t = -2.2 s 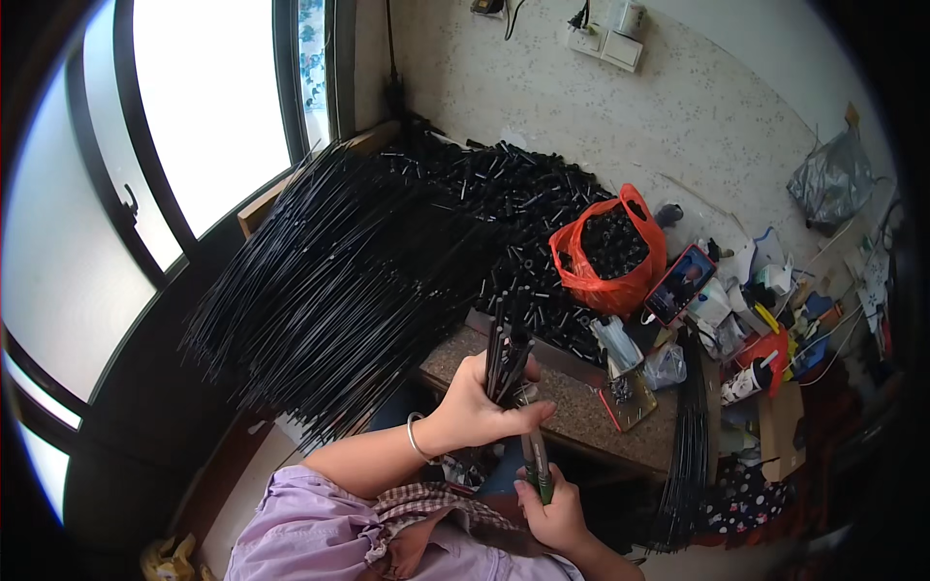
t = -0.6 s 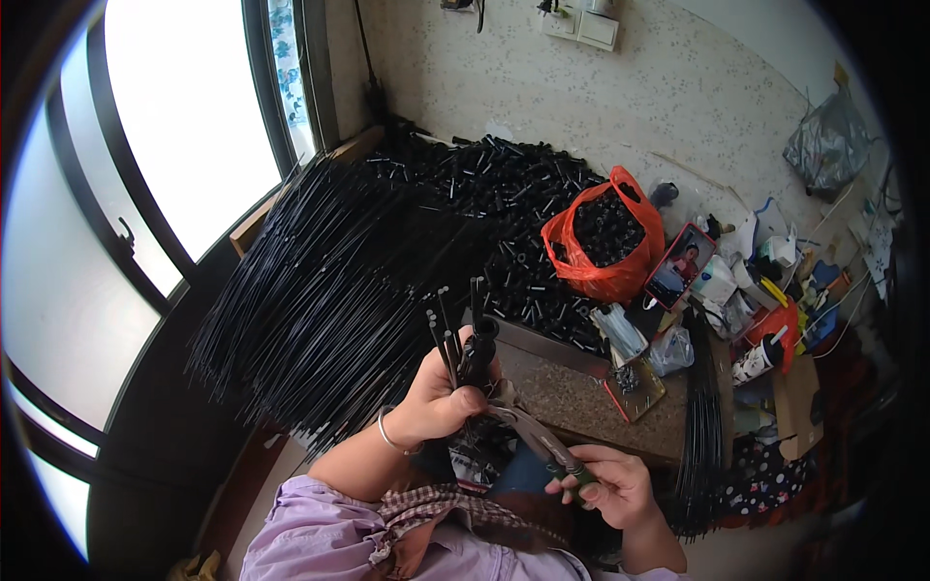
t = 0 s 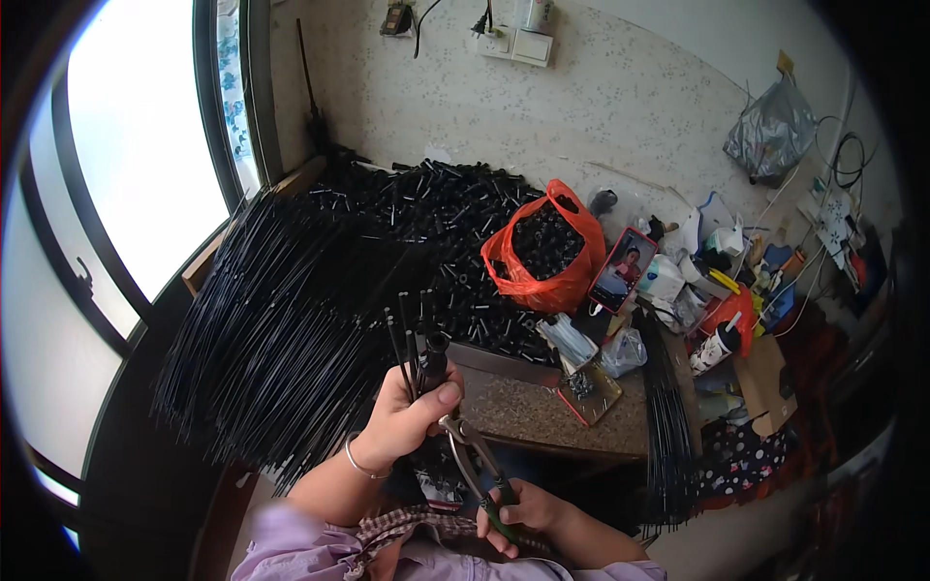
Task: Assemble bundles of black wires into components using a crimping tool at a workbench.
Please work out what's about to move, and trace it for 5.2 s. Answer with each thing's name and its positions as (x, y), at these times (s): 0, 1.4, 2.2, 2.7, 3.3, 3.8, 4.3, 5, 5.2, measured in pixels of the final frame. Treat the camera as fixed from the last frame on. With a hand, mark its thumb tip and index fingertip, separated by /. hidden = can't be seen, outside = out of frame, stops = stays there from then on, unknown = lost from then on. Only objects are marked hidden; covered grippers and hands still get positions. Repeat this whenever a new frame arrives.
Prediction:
green-handled crimping pliers: (477, 465) (488, 460) (563, 369) (607, 368) (597, 400) (549, 389) (491, 474) (497, 458) (495, 466)
black wire bundle with plastic hub: (424, 360) (448, 380) (445, 389) (509, 405) (491, 420) (414, 385) (438, 396) (413, 388) (427, 395)
left hand: (456, 389)/(456, 392) (495, 421)/(469, 399) (496, 424)/(482, 379) (537, 439)/(533, 393) (534, 458)/(515, 391) (469, 434)/(474, 375) (483, 439)/(462, 413) (475, 436)/(453, 404) (484, 433)/(457, 410)
right hand: (498, 492)/(498, 465) (488, 502)/(470, 481) (580, 392)/(587, 380) (560, 396)/(573, 384) (512, 441)/(533, 423) (519, 453)/(514, 446) (504, 504)/(480, 477) (497, 483)/(496, 445) (494, 492)/(492, 457)

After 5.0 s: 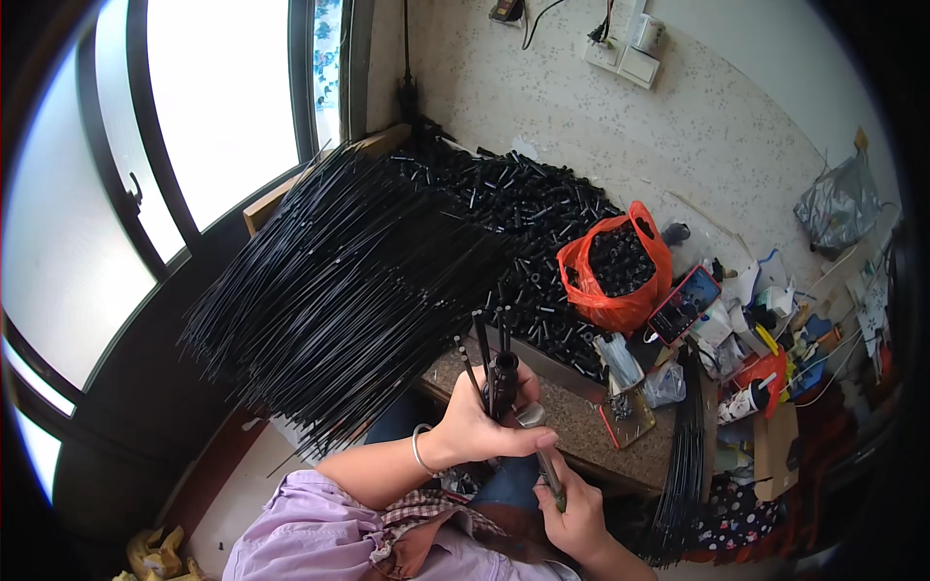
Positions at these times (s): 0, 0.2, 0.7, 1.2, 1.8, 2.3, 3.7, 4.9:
green-handled crimping pliers: (548, 462) (540, 469) (575, 427) (578, 417) stops
black wire bundle with plastic hub: (496, 378) (505, 387) (482, 396) (533, 417) (524, 464) (562, 420) (529, 430) (557, 428)
left hand: (547, 437)/(530, 401) (553, 436)/(531, 408) (518, 427)/(497, 414) (385, 331)/(405, 354) (507, 470)/(486, 474) (579, 429)/(562, 417) (537, 408)/(549, 402) (560, 417)/(561, 412)
right hand: (540, 486)/(551, 449) (532, 494)/(539, 459) (573, 452)/(592, 447) (641, 468)/(652, 419) (606, 441)/(600, 430) (593, 421)/(600, 411) (558, 430)/(558, 413) (583, 425)/(587, 401)

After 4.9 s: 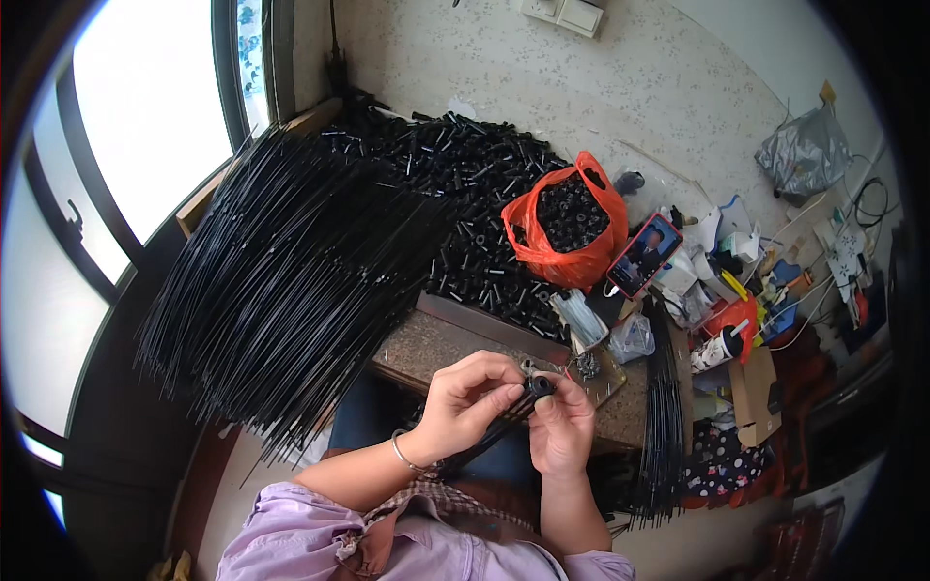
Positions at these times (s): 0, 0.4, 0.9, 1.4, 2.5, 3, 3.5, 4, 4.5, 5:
green-handled crimping pliers: (541, 372) (541, 372) (541, 372) (541, 372) (497, 466) (490, 453) (508, 464) (489, 448) (492, 444) (610, 347)
black wire bundle with plastic hub: (516, 407) (506, 408) (492, 417) (459, 405) (463, 396) (437, 387) (468, 393) (450, 379) (466, 381) (462, 377)
left hand: (518, 395)/(517, 389) (520, 414)/(516, 384) (485, 414)/(506, 415) (488, 416)/(473, 405) (466, 368)/(502, 373) (475, 397)/(488, 367) (502, 457)/(508, 391) (501, 434)/(490, 383) (511, 401)/(500, 384) (512, 404)/(501, 361)
right hand: (544, 400)/(546, 373) (524, 412)/(524, 403) (500, 432)/(541, 382) (543, 429)/(552, 418) (537, 495)/(502, 491) (497, 493)/(486, 480) (507, 514)/(488, 498) (489, 487)/(479, 469) (482, 489)/(468, 477) (590, 378)/(596, 373)

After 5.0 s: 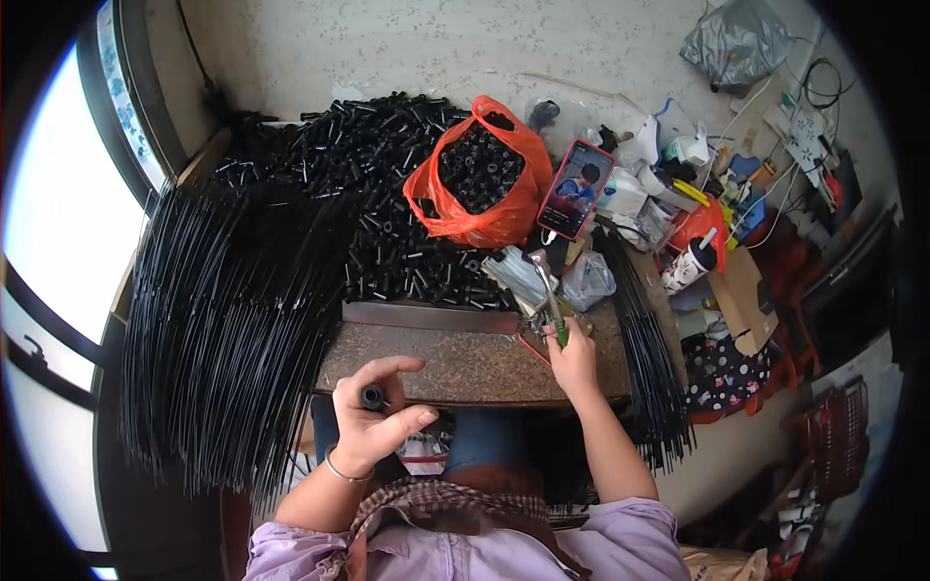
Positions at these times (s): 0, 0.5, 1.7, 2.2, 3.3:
green-handled crimping pliers: (552, 301) (514, 317) (552, 346) (581, 377) (545, 399)
black wire bundle with plastic hub: (372, 398) (388, 393) (442, 418) (449, 457) (432, 442)
left hand: (433, 413)/(413, 366) (445, 404)/(429, 370) (497, 442)/(472, 368) (497, 475)/(475, 399) (479, 453)/(445, 377)
right hand: (542, 337)/(548, 330) (544, 335)/(542, 328) (477, 416)/(493, 389) (485, 410)/(508, 395) (445, 446)/(467, 425)

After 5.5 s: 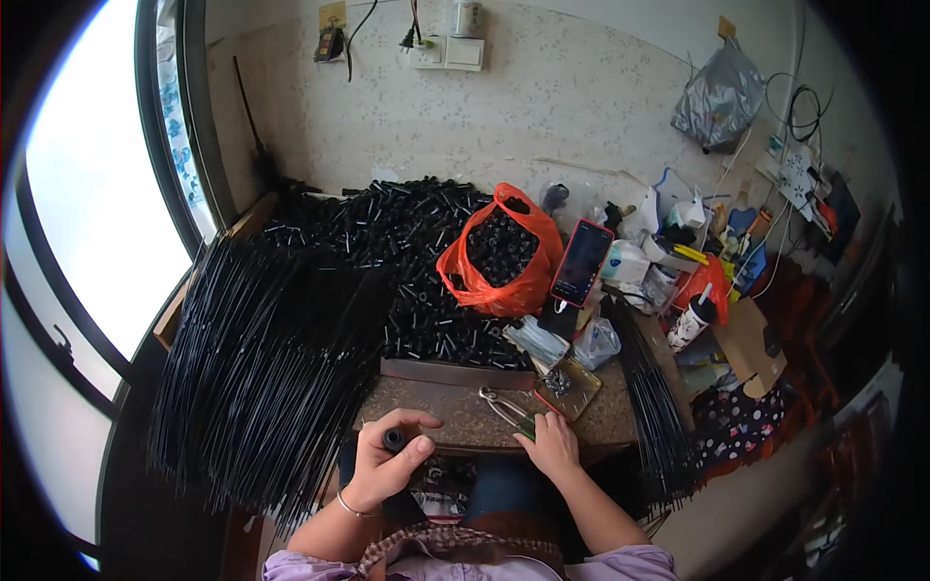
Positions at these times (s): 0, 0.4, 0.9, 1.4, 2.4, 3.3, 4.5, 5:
green-handled crimping pliers: (511, 415) (530, 422) stops
black wire bundle with plastic hub: (394, 440) (397, 434) (688, 364) (650, 385) hidden hidden hidden hidden
loose bundle of black wires: hidden hidden hidden (259, 338) (356, 186) (475, 333) (513, 305) (466, 310)
left hand: (435, 442)/(437, 420) (281, 377)/(314, 333) (325, 389)/(326, 384) (252, 361)/(248, 358) (368, 205)/(371, 223) (392, 332)/(414, 344) (322, 252)/(337, 266) (431, 350)/(432, 343)
right hand: (517, 437)/(539, 427) (499, 485)/(508, 431) (690, 397)/(702, 388) (654, 396)/(665, 391) (524, 434)/(515, 419) (482, 412)/(477, 415) (504, 380)/(494, 380) (467, 391)/(458, 392)

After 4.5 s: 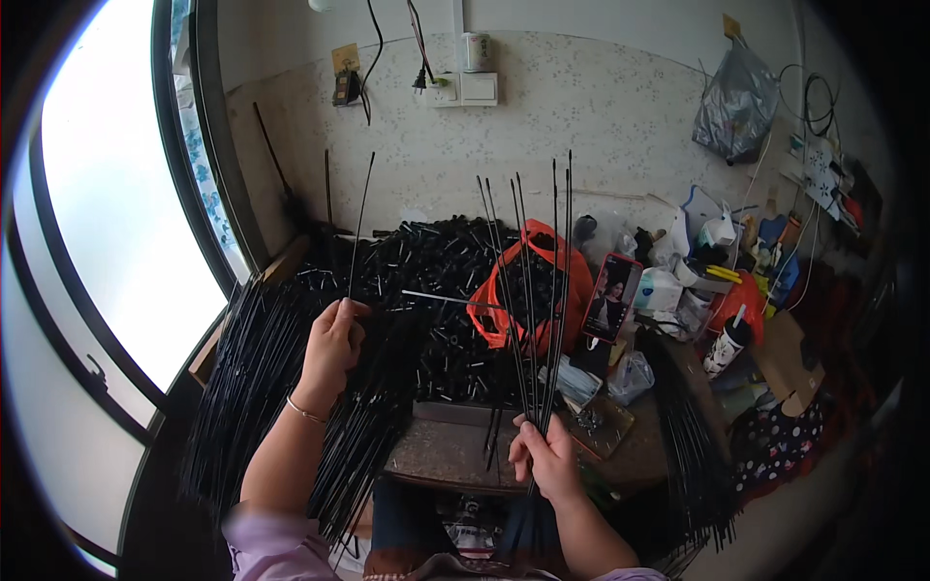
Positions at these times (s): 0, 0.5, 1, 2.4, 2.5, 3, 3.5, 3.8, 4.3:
loose bundle of black wires: (535, 349) (487, 357) (415, 344) (508, 470) (504, 465) (506, 491) (479, 461) (480, 466) (464, 455)
left hand: (343, 304)/(358, 316) (452, 398)/(455, 389) (429, 360)/(443, 376) (502, 499)/(511, 484) (498, 493)/(503, 474) (489, 511)/(515, 494) (495, 503)/(512, 486) (495, 499)/(505, 481) (499, 487)/(512, 475)
right hand: (526, 425)/(517, 424) (489, 437)/(481, 437) (594, 395)/(569, 397) (532, 356)/(507, 372) (537, 353)/(519, 364) (530, 405)/(510, 419) (517, 457)/(467, 468) (486, 490)/(477, 472) (531, 383)/(514, 366)

